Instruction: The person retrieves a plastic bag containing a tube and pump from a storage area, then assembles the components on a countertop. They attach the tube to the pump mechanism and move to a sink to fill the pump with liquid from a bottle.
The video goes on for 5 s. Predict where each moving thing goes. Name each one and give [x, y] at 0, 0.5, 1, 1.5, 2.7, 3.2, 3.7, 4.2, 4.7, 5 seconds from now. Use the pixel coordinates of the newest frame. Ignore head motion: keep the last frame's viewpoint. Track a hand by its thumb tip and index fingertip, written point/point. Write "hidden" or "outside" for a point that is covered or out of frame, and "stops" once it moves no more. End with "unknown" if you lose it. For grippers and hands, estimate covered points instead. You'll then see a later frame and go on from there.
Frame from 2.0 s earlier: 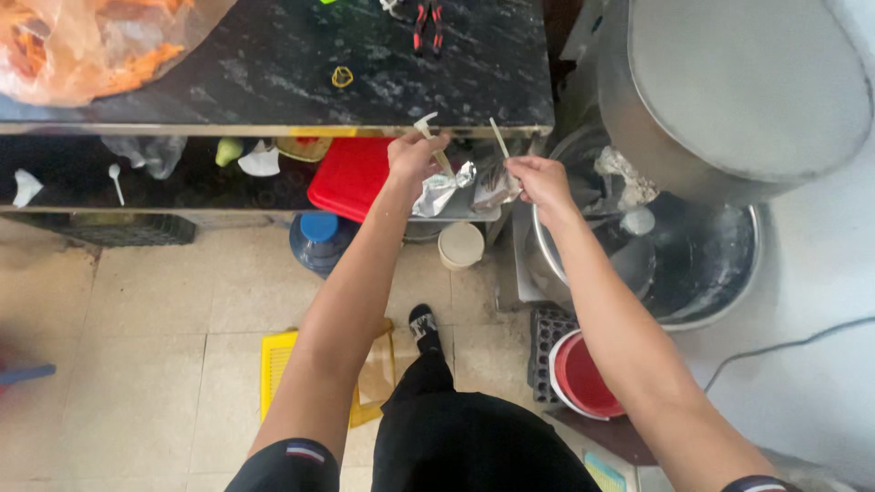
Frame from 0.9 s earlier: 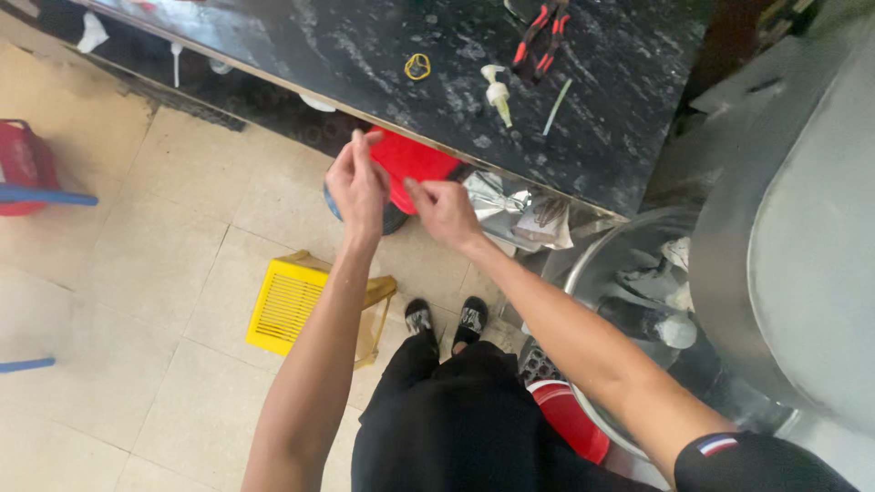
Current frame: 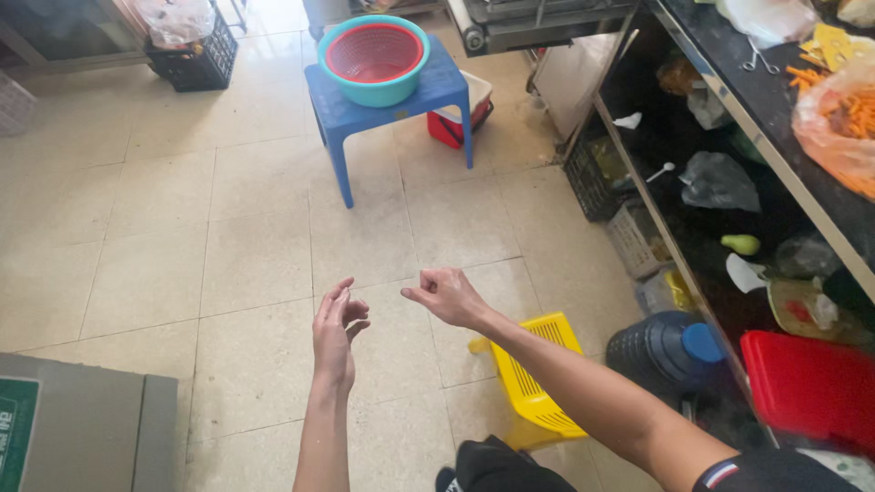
left hand: [343, 293]/[352, 281] [241, 150]/[250, 149] [139, 63]/[132, 58] outside outside outside outside outside outside outside
right hand: [404, 291]/[433, 298] [291, 149]/[315, 158] [154, 39]/[178, 46] outside outside outside outside outside outside outside

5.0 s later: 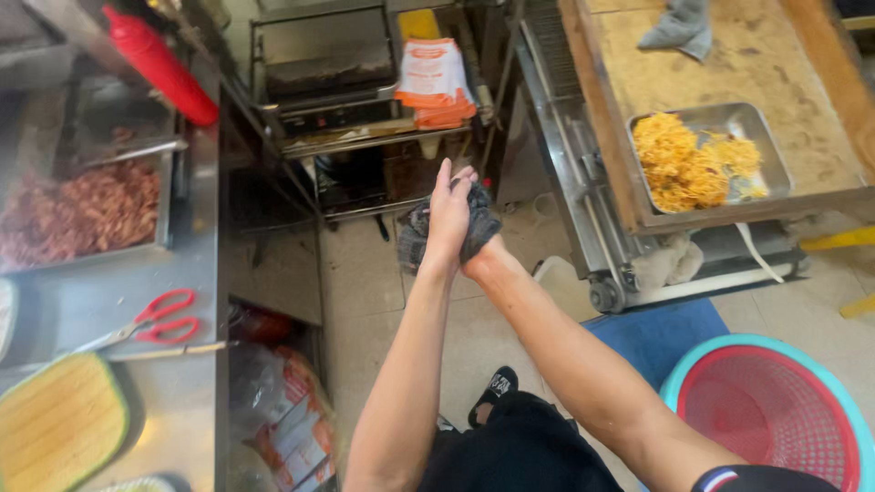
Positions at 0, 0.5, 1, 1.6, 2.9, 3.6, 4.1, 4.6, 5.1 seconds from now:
dark grey cloth: [458, 225] [554, 130] outside outside hidden hidden hidden hidden hidden
left hand: [465, 173]/[449, 155] [570, 167]/[579, 117] outside [809, 23]/[805, 14] outside outside outside outside outside
right hand: [463, 195]/[443, 197] [517, 126]/[512, 105] [630, 10]/[626, 3] [864, 186]/outside outside outside outside outside outside

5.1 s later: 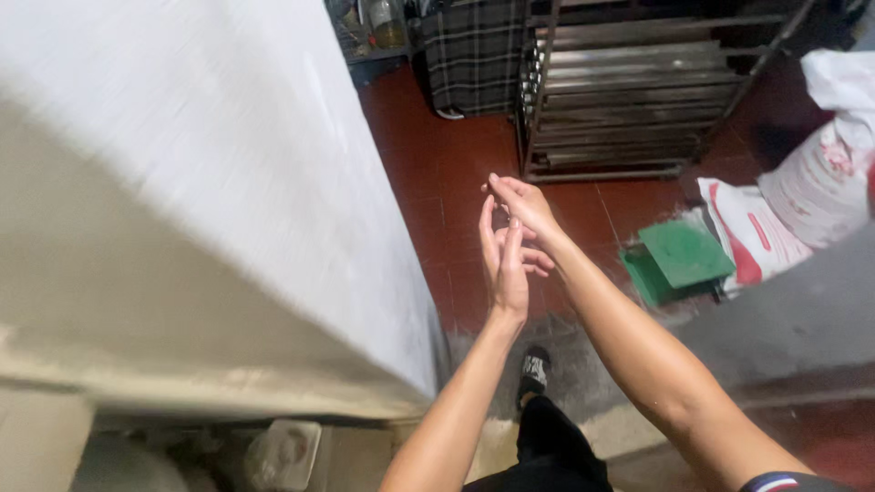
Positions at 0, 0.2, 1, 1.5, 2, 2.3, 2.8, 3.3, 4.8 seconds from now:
left hand: [512, 224]/[494, 201] [492, 116]/[473, 110] outside outside outside outside outside outside outside
right hand: [492, 179]/[485, 194] [486, 96]/[481, 114] outside outside outside outside outside outside outside

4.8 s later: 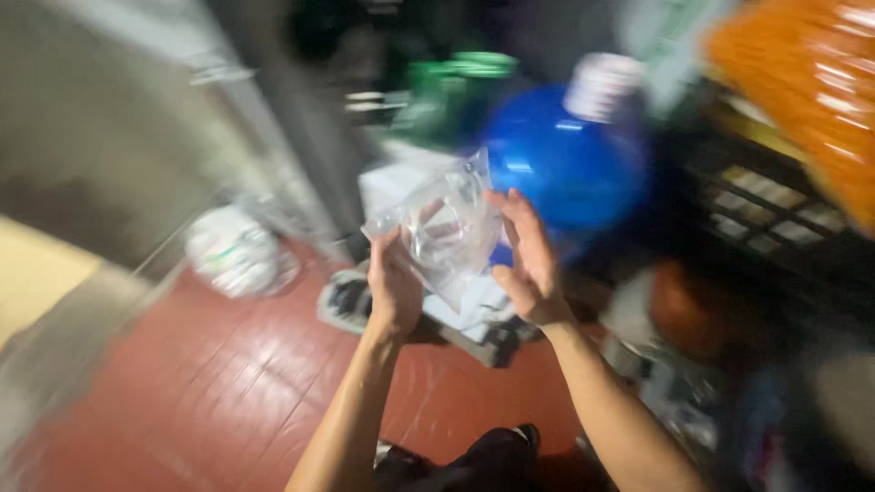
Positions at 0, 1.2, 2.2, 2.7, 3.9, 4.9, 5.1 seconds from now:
large clear zip bag: [437, 227] outside outside outside outside outside outside
long coiled translucent tube: [440, 225] outside hidden hidden outside outside outside
left hand: [392, 230]/[436, 206] outside outside outside outside outside outside
right hand: [494, 268]/[511, 192] outside outside outside outside outside outside

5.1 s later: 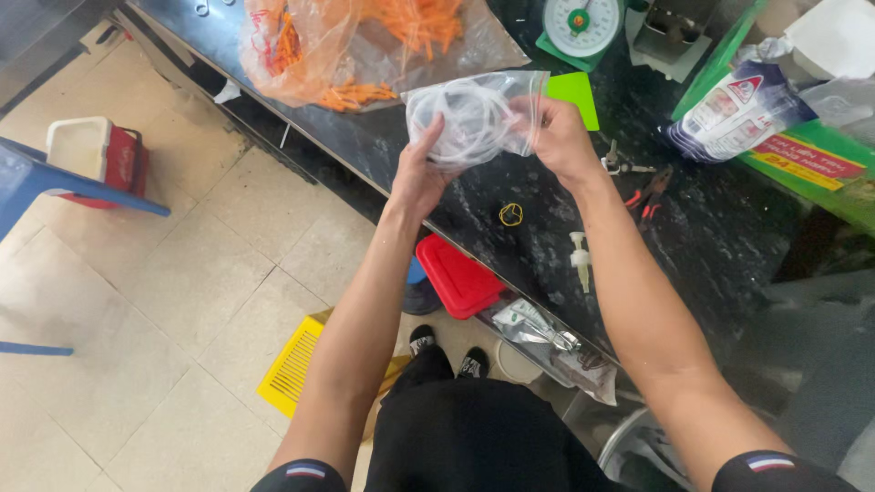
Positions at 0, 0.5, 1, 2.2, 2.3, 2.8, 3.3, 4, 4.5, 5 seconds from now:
large clear zip bag: [474, 119] [480, 100] [486, 98] [469, 121] [469, 121] [469, 121] [469, 121] [469, 121] [469, 121] [470, 131]
short translucent tube piece: hidden hidden hidden [627, 264] [652, 273] [656, 287] [653, 285] [642, 278] [594, 216] hidden
long coiled translucent tube: [461, 120] [469, 100] [490, 100] [471, 121] [471, 121] [471, 121] [471, 121] [471, 121] [471, 121] [463, 125]
left hand: [437, 116]/[454, 108] [434, 86]/[454, 86] [433, 82]/[455, 85] [582, 225]/[594, 207] [619, 274]/[628, 266] [642, 313]/[637, 314] [643, 307]/[630, 311] [646, 306]/[637, 310] [592, 225]/[588, 217] [439, 128]/[417, 125]
right hand: [508, 125]/[502, 112] [497, 116]/[499, 104] [539, 88]/[536, 83] [692, 249]/[682, 240] [701, 260]/[694, 252] [676, 256]/[678, 249] [674, 256]/[679, 248] [681, 262]/[679, 258] [614, 210]/[604, 204] [516, 141]/[507, 133]

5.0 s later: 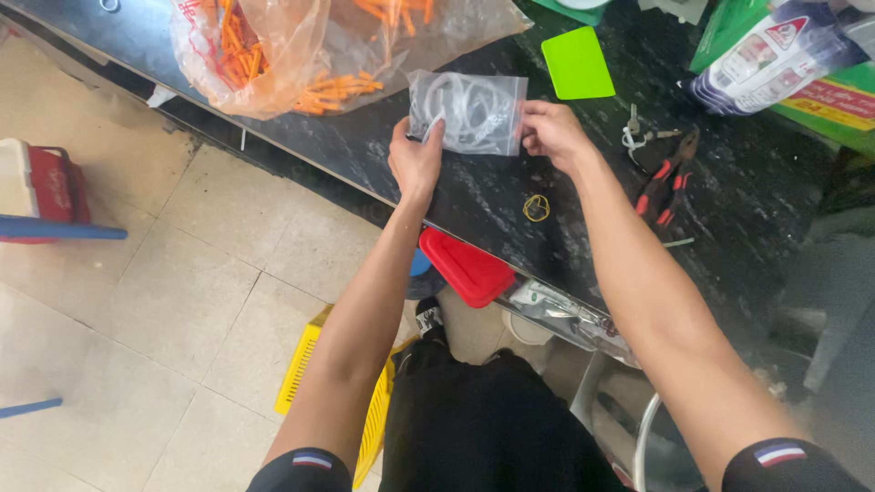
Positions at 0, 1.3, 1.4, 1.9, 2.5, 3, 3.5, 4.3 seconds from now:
large clear zip bag: [468, 113] [445, 115] [444, 112] [441, 110] [444, 113] [449, 117] stops
short translucent tube piece: hidden [387, 99] [388, 96] [384, 97] [379, 99] [380, 101] [379, 104] [591, 149]
long coiled translucent tube: [465, 112] [579, 109] [605, 108] stops
small clear zip bag: hidden hidden hidden [513, 117] [544, 114] stops
short translucent tube piece: hidden hidden hidden hidden hidden hidden [455, 132] [587, 172]
left hand: [439, 121]/[410, 119] [392, 97]/[394, 107] [394, 95]/[399, 106] [390, 97]/[399, 103] [389, 106]/[399, 108] [390, 106]/[400, 112] [388, 106]/[397, 112] [577, 127]/[598, 111]
right hand: [523, 119]/[510, 109] [591, 90]/[590, 82] [529, 126]/[523, 115] [516, 136]/[530, 116] [473, 137]/[475, 123] [513, 138]/[518, 127] [488, 141]/[493, 134] [613, 195]/[614, 188]

